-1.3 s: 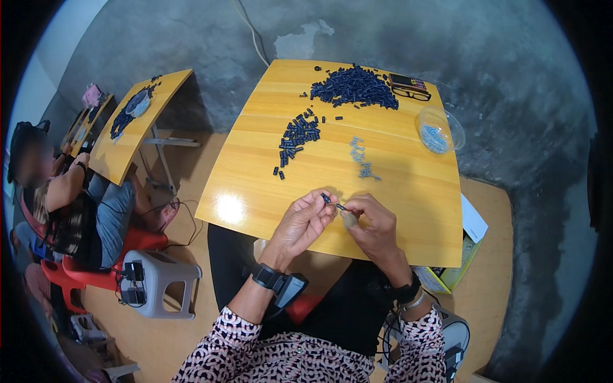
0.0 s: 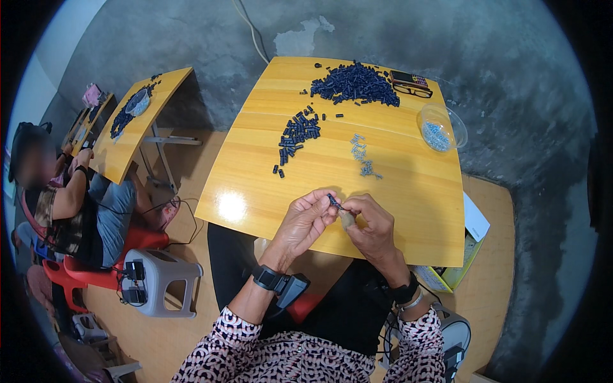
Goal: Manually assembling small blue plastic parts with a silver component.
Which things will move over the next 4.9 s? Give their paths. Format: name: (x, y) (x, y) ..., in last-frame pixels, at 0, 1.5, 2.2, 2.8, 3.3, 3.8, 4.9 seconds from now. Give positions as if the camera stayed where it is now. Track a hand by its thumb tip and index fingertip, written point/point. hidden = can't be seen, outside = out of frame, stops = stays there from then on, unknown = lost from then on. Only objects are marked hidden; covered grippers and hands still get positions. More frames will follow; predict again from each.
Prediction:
right hand: (345, 213)/(347, 205) (344, 223)/(344, 215) (343, 222)/(346, 217) (345, 222)/(345, 214) (350, 219)/(346, 211) (344, 216)/(344, 200) (335, 218)/(334, 201)

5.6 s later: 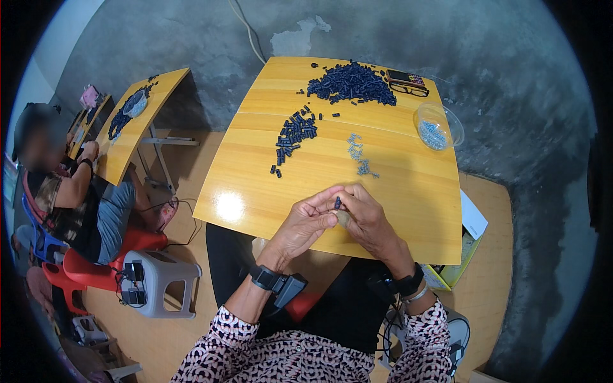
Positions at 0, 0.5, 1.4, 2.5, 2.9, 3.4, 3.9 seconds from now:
dark blue plastic housing: (337, 203) (341, 206) (342, 207) (340, 207) (354, 202) (484, 230) (489, 223)
left hand: (337, 218)/(342, 188) (339, 220)/(345, 191) (341, 224)/(347, 194) (339, 220)/(343, 193) (326, 197)/(341, 185) (319, 190)/(339, 183) (322, 192)/(340, 185)
right hand: (338, 215)/(340, 200) (345, 217)/(344, 204) (345, 219)/(346, 207) (343, 217)/(343, 204) (355, 213)/(353, 196) (480, 231)/(483, 220) (484, 219)/(488, 211)

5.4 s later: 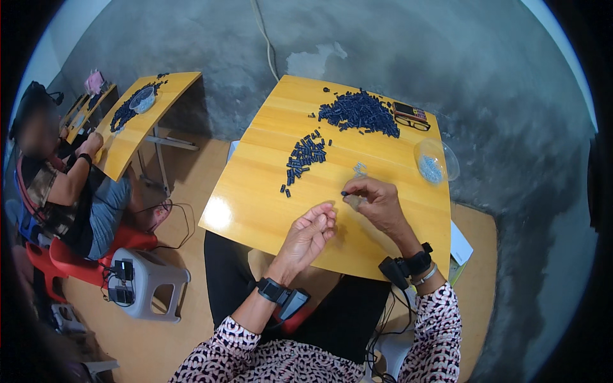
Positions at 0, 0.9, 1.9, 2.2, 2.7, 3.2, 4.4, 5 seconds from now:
dark blue plastic housing: (345, 193) (337, 228) (332, 221) stops
left hand: (324, 216)/(330, 207) (330, 228)/(338, 222) (325, 220)/(331, 217) stops
right hand: (348, 200)/(347, 192) (343, 229)/(338, 229) (370, 174)/(366, 171) (376, 174)/(372, 170) (375, 169)/(373, 169) (369, 161)/(369, 162) (380, 162)/(377, 165) (384, 165)/(379, 165)

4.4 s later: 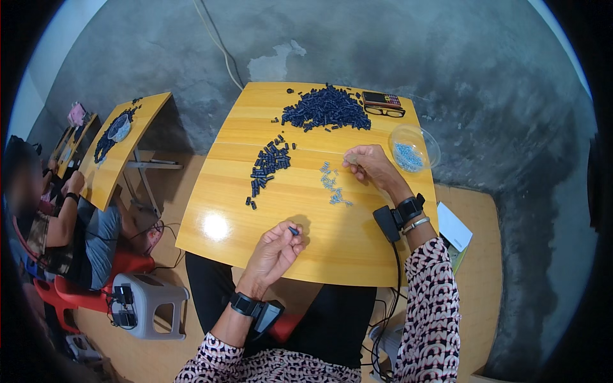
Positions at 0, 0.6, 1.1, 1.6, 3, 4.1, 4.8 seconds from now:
right hand: (349, 158)/(347, 161) (350, 161)/(346, 163) (352, 162)/(347, 160) (353, 178)/(350, 177) (345, 179)/(342, 178) (343, 167)/(341, 167) (343, 166)/(339, 165)

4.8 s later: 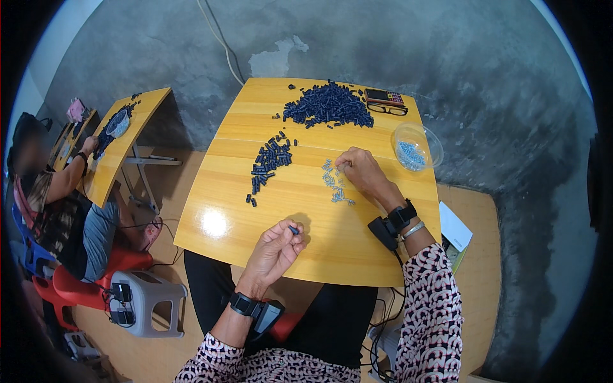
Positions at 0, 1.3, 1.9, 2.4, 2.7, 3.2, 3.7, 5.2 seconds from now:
small silver spring: (338, 169) (303, 226) (298, 226) (294, 229) (295, 229) (296, 232) hidden hidden
right hand: (345, 164)/(341, 163) (311, 229)/(311, 217) (307, 228)/(306, 219) (301, 230)/(301, 222) (302, 230)/(301, 221) (305, 232)/(302, 222) (308, 235)/(302, 225) (307, 232)/(307, 219)

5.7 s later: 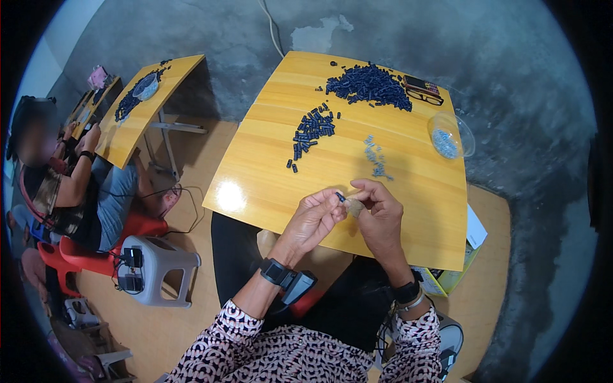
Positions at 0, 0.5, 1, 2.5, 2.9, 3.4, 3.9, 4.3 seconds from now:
right hand: (351, 201)/(353, 186) (353, 205)/(349, 197) (350, 203)/(347, 201) (343, 201)/(348, 197) (365, 147)/(367, 149) (334, 106)/(334, 108) (332, 107)/(332, 109) (336, 97)/(336, 97)

